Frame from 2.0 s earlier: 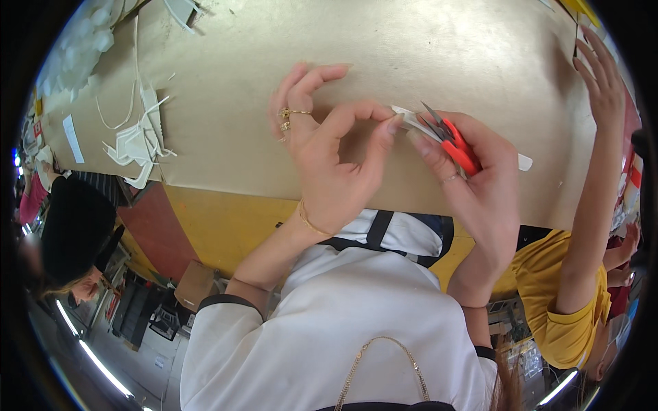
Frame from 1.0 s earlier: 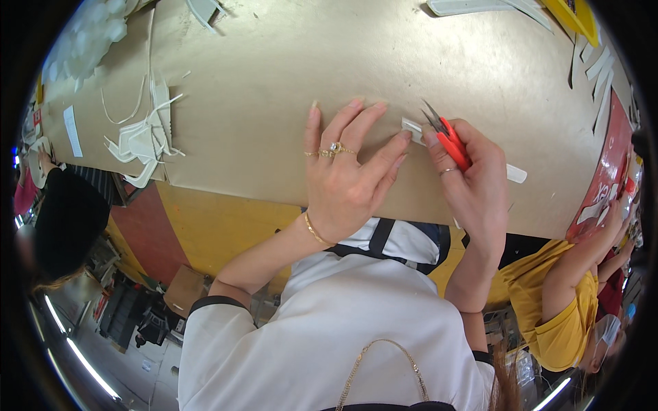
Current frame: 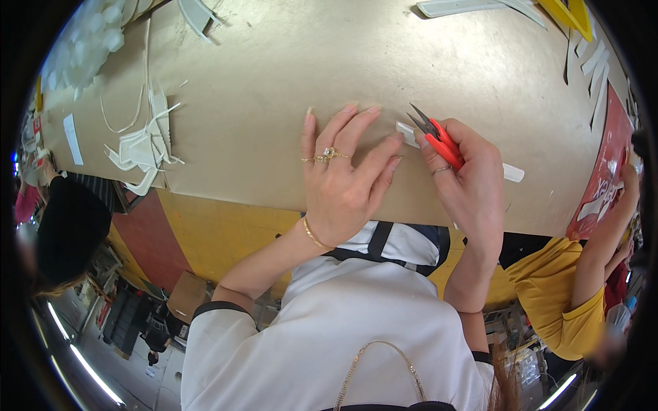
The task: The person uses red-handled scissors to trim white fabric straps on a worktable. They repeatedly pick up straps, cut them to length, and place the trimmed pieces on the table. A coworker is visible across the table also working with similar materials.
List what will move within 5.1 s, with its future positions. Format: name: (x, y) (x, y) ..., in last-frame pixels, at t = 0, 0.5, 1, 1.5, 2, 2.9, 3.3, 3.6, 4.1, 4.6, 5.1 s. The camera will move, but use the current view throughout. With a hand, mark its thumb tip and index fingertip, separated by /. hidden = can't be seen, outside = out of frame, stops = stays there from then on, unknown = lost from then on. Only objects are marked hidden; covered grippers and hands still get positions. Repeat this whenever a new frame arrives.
red-handled thread snips: (440, 142) (438, 139) (467, 157) (460, 154) (465, 155) (481, 164) (485, 165) (484, 164) (454, 166) (465, 197) (484, 220)
white fabric strap with piping: (414, 137) (414, 139) (432, 145) (432, 146) (437, 148) (447, 155) (451, 153) (454, 151) (418, 140) (425, 148) (423, 150)
left hand: (388, 157)/(397, 138) (387, 157)/(401, 128) (382, 158)/(398, 130) (383, 163)/(398, 127) (399, 170)/(408, 129) (394, 177)/(432, 148) (408, 165)/(427, 149) (417, 152)/(426, 147) (379, 162)/(402, 139) (397, 171)/(416, 122) (396, 173)/(424, 133)
right hand: (429, 147)/(431, 144) (428, 145)/(433, 144) (449, 152)/(459, 167) (448, 158)/(451, 152) (455, 158)/(457, 154) (472, 165)/(472, 165) (474, 164)/(473, 163) (473, 166)/(475, 163) (441, 164)/(446, 167) (450, 195)/(454, 194) (471, 210)/(470, 215)

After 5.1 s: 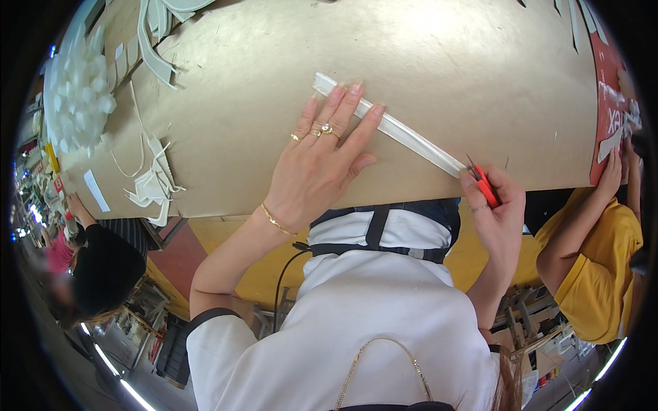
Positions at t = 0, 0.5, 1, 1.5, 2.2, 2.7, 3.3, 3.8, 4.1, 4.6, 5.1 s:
red-handled thread snips: (483, 185) (485, 188) (484, 186) (511, 194) (486, 191) (484, 189) (482, 189) (480, 190) (486, 210) (483, 198) (483, 196)
left hand: (370, 157)/(382, 109) (374, 172)/(399, 127) (383, 179)/(394, 127) (388, 179)/(391, 122) (394, 180)/(385, 121) (393, 183)/(395, 129) (384, 179)/(411, 142) (381, 175)/(410, 140) (396, 184)/(411, 140) (396, 183)/(413, 138) (392, 183)/(420, 145)
right hand: (465, 177)/(468, 183) (468, 179)/(472, 185) (468, 178)/(472, 185) (487, 192)/(492, 194) (470, 187)/(475, 190) (471, 188)/(479, 192) (470, 189)/(478, 193) (469, 185)/(476, 187) (467, 210)/(472, 201) (470, 195)/(476, 200) (471, 188)/(475, 195)

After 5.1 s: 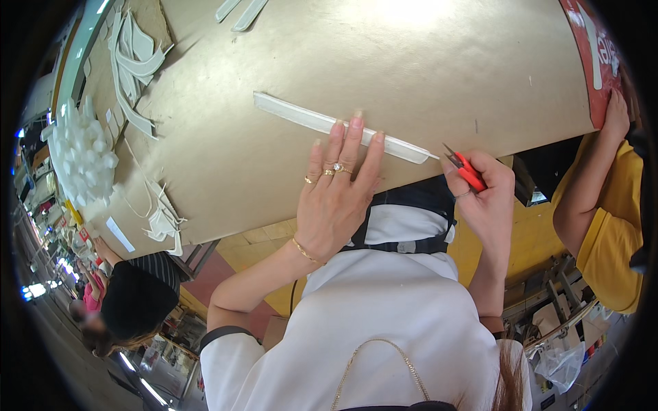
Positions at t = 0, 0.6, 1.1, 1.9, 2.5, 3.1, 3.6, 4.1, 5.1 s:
red-handled thread snips: (466, 171) (464, 170) (461, 172) (423, 61) (431, 94) (402, 119) (399, 127) (398, 130) (483, 189)
white fabric strap with piping: (344, 128) (344, 130) (345, 130) (339, 92) (269, 124) (386, 80) (385, 81) (234, 132) (272, 105)
left hand: (366, 179)/(380, 134) (352, 179)/(402, 146) (368, 173)/(415, 151) (335, 103)/(323, 61) (354, 103)/(375, 73) (350, 89)/(381, 70) (355, 89)/(373, 75) (357, 96)/(377, 78) (387, 92)/(403, 75)
right hand: (450, 166)/(458, 172) (447, 164)/(460, 173) (447, 173)/(456, 173) (417, 75)/(419, 62) (427, 103)/(418, 79) (401, 112)/(395, 85) (406, 108)/(400, 83) (407, 107)/(399, 85) (460, 187)/(471, 189)

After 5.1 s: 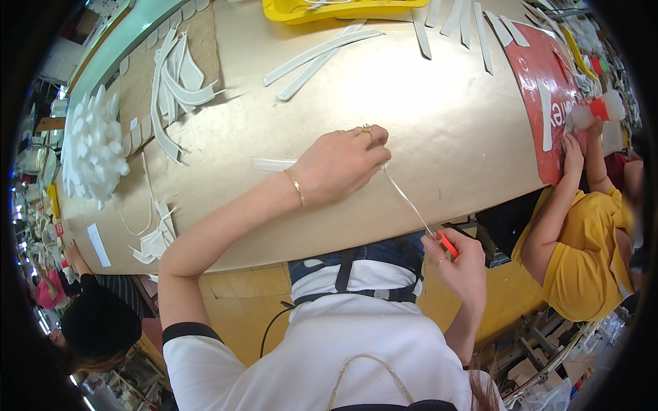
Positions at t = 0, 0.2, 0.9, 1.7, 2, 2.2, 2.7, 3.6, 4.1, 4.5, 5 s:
red-handled thread snips: (445, 242) (463, 241) (504, 132) (400, 150) (359, 138) (363, 172) (364, 180) (314, 128) (314, 127) (315, 151) (317, 145)
white fabric strap with piping: (288, 164) (287, 185) (367, 190) (336, 170) (333, 170) (330, 170) (328, 171) (326, 170) (326, 171) (297, 160) (304, 162)
left hand: (377, 167)/(390, 155) (370, 167)/(373, 155) (333, 140)/(332, 130) (286, 176)/(276, 156) (292, 161)/(285, 136) (296, 160)/(296, 143) (299, 169)/(300, 152) (281, 180)/(278, 159) stops
right hand: (427, 241)/(436, 244) (442, 237)/(451, 243) (483, 119)/(488, 138) (382, 154)/(401, 161) (346, 146)/(353, 143) (365, 161)/(344, 146) (344, 171)/(338, 147) (288, 134)/(323, 151) (295, 139)/(317, 152) (300, 158)/(318, 164) (303, 150)/(320, 158)

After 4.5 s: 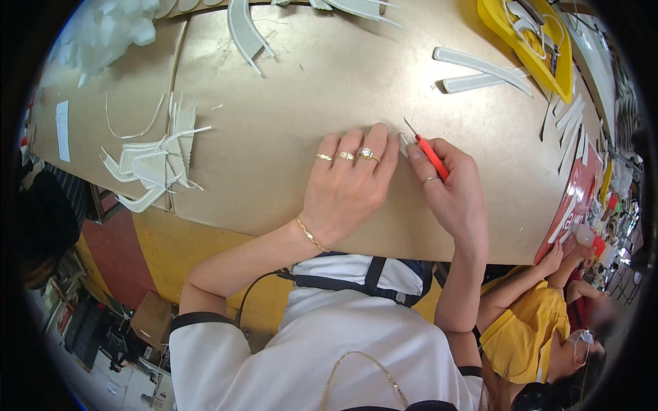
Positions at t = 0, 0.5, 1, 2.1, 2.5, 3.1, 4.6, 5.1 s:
red-handled thread snips: (429, 153) (432, 148) (428, 149) (429, 154) (426, 150) (430, 160) (452, 194) (443, 195)
white fabric strap with piping: (406, 150) (411, 156) (408, 157) (408, 156) (410, 162) (408, 160) (424, 186) (418, 191)
left hand: (375, 156)/(391, 137) (374, 158)/(391, 136) (371, 161)/(395, 136) (367, 159)/(394, 136) (370, 172)/(401, 144) (374, 178)/(399, 141) (369, 180)/(408, 157) (354, 188)/(405, 170)
right hand: (413, 152)/(419, 164) (417, 145)/(424, 160) (418, 152)/(420, 157) (420, 153)/(424, 161) (420, 151)/(425, 162) (421, 158)/(425, 173) (447, 195)/(449, 201) (448, 207)/(447, 200)

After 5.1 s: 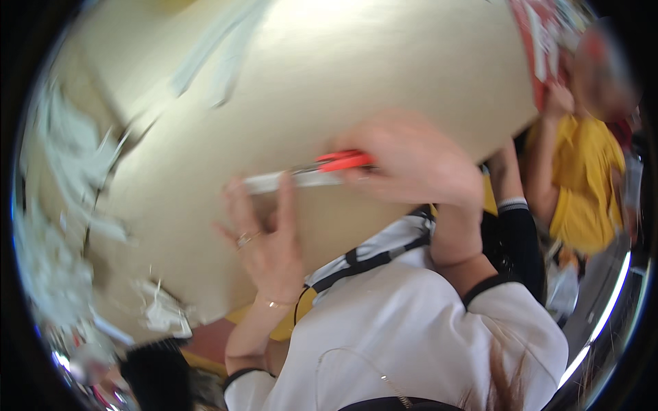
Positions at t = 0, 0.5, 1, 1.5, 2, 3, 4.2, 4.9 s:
red-handled thread snips: (339, 161) (299, 164) (328, 149) (344, 147) (378, 152) (418, 158) (438, 171) (416, 171)
white fabric strap with piping: (314, 179) (283, 178) (300, 166) (301, 163) (314, 162) (311, 162) (316, 172) (318, 163)
left hand: (267, 221)/(286, 174) (246, 214)/(256, 168) (259, 209)/(263, 161) (318, 200)/(307, 164) (319, 196)/(302, 165) (315, 192)/(285, 159) (350, 211)/(333, 170) (349, 208)/(312, 163)
right hand: (353, 171)/(350, 159) (334, 175)/(344, 169) (334, 161)/(342, 152) (337, 156)/(351, 151) (361, 161)/(374, 164) (406, 163)/(412, 162) (411, 182)/(414, 178) (405, 176)/(414, 177)

